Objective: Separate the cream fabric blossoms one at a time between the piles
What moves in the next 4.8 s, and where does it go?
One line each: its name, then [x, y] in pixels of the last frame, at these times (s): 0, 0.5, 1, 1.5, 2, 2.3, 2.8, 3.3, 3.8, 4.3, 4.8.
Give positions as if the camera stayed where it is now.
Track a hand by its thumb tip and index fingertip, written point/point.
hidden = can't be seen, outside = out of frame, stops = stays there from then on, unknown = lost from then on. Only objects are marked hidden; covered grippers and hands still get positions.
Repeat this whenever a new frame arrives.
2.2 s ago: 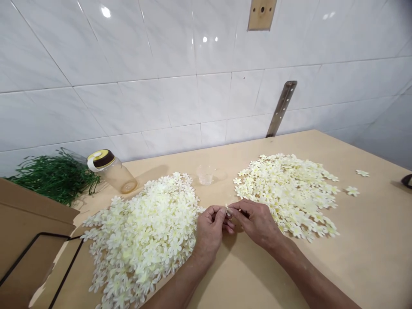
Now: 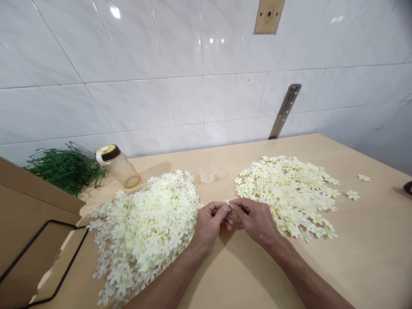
small stack of cream fabric blossoms: [229, 205] [228, 205] [227, 203] [227, 206] [228, 205] [226, 204] [231, 208] [235, 201] [235, 200] [219, 190] [226, 206]
left hand: [231, 206]/[231, 209] [229, 204]/[230, 211] [226, 203]/[228, 209] [227, 203]/[227, 212] [226, 203]/[228, 213] [225, 203]/[227, 212] [228, 206]/[230, 214] [223, 202]/[224, 209] [223, 202]/[224, 210] [221, 202]/[223, 211] [224, 204]/[227, 212]
right hand: [234, 205]/[229, 208] [233, 204]/[231, 211] [231, 207]/[228, 205] [232, 207]/[228, 212] [233, 205]/[233, 216] [231, 206]/[228, 213] [234, 204]/[234, 215] [240, 197]/[240, 207] [240, 196]/[240, 205] [219, 189]/[220, 191] [230, 206]/[229, 209]

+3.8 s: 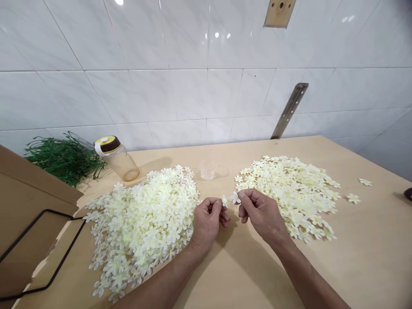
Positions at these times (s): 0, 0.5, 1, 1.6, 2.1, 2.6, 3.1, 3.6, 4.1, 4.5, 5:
small stack of cream fabric blossoms: [236, 198] [220, 187] [226, 203] stops
left hand: [223, 200]/[224, 208] [221, 200]/[223, 208] [225, 202]/[226, 210] [226, 202]/[226, 211] [227, 203]/[227, 210] [231, 205]/[229, 209] [229, 202]/[230, 207] [231, 203]/[232, 209] [228, 203]/[228, 209] stops
right hand: [242, 195]/[240, 204] [221, 186]/[221, 188] [230, 204]/[229, 207] [231, 207]/[230, 214] [233, 206]/[230, 208] [233, 207]/[230, 205] [234, 204]/[230, 204] [236, 203]/[233, 208] [233, 206]/[228, 206] [235, 205]/[230, 205] [233, 207]/[230, 203]

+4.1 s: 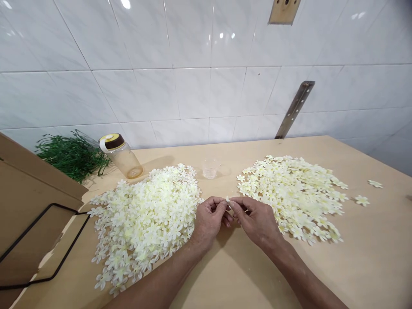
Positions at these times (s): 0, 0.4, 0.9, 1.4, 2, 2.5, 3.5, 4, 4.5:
small stack of cream fabric blossoms: [228, 202] [230, 203] [229, 203] [228, 203] [233, 200] [238, 194] [227, 201] stops
right hand: [234, 204]/[229, 204] [236, 204]/[231, 204] [234, 205]/[232, 201] [232, 207]/[233, 209] [239, 205]/[239, 207] [242, 195]/[244, 202] [233, 203]/[230, 205] [236, 204]/[233, 210] [234, 204]/[230, 206]

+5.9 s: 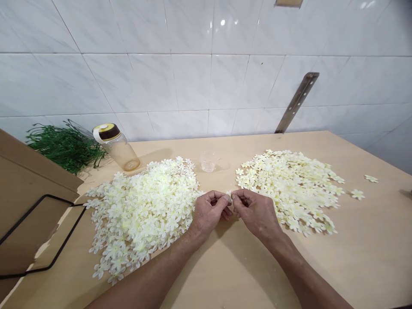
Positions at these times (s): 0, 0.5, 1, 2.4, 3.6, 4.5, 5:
small stack of cream fabric blossoms: [230, 197] [229, 197] [236, 191] [223, 193] [227, 192] [232, 184] [229, 188]
cream fabric blossom: hidden hidden [227, 195] [209, 199] stops
left hand: [231, 197]/[230, 202] [228, 196]/[228, 202] [226, 197]/[227, 202] [222, 192]/[224, 199] stops
right hand: [236, 199]/[233, 204] [236, 198]/[232, 199] [240, 191]/[240, 197] [228, 193]/[230, 191] [233, 194]/[231, 202] [236, 184]/[235, 192] [232, 188]/[231, 189]

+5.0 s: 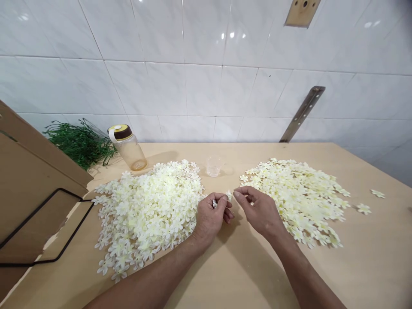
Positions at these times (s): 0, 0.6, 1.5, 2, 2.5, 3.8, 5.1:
left hand: [228, 196]/[229, 203] [208, 173]/[209, 173] [233, 193]/[233, 198] [230, 193]/[230, 200] [229, 195]/[230, 203] [232, 196]/[233, 202] [234, 196]/[233, 201]
right hand: [238, 193]/[237, 194] [242, 190]/[241, 194] [239, 192]/[235, 195] [237, 194]/[235, 194] [236, 196]/[232, 203] stops

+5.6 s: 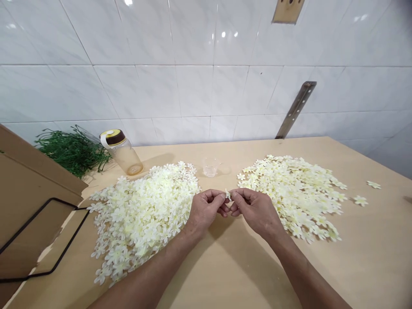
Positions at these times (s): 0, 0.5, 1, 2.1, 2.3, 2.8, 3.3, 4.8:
small stack of cream fabric blossoms: [228, 195] [227, 194] [227, 194] [229, 196] [227, 193] [226, 193] [228, 194] [236, 190]
right hand: [232, 194]/[229, 198] [234, 196]/[230, 197] [233, 196]/[228, 197] [236, 198]/[232, 203] [234, 195]/[230, 197] [233, 196]/[228, 197] [234, 198]/[231, 202] [238, 190]/[238, 199]

